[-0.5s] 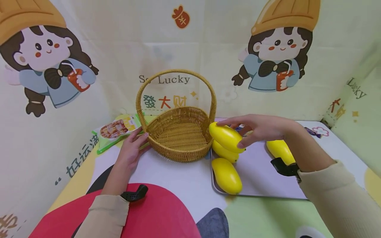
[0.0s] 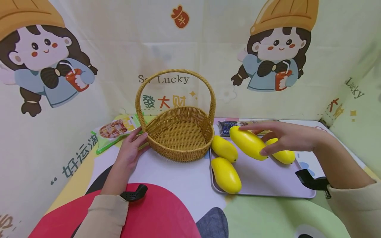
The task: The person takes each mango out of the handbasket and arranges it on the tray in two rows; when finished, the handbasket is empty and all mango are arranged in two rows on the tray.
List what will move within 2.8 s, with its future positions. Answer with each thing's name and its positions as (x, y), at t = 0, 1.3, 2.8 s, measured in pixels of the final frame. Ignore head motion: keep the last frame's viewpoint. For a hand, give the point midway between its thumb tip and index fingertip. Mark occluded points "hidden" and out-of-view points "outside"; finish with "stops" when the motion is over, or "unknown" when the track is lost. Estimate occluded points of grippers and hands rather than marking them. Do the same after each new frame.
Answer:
yellow mango: (249, 143) (288, 175) (287, 176)
right hand: (252, 143) (290, 175) (287, 173)

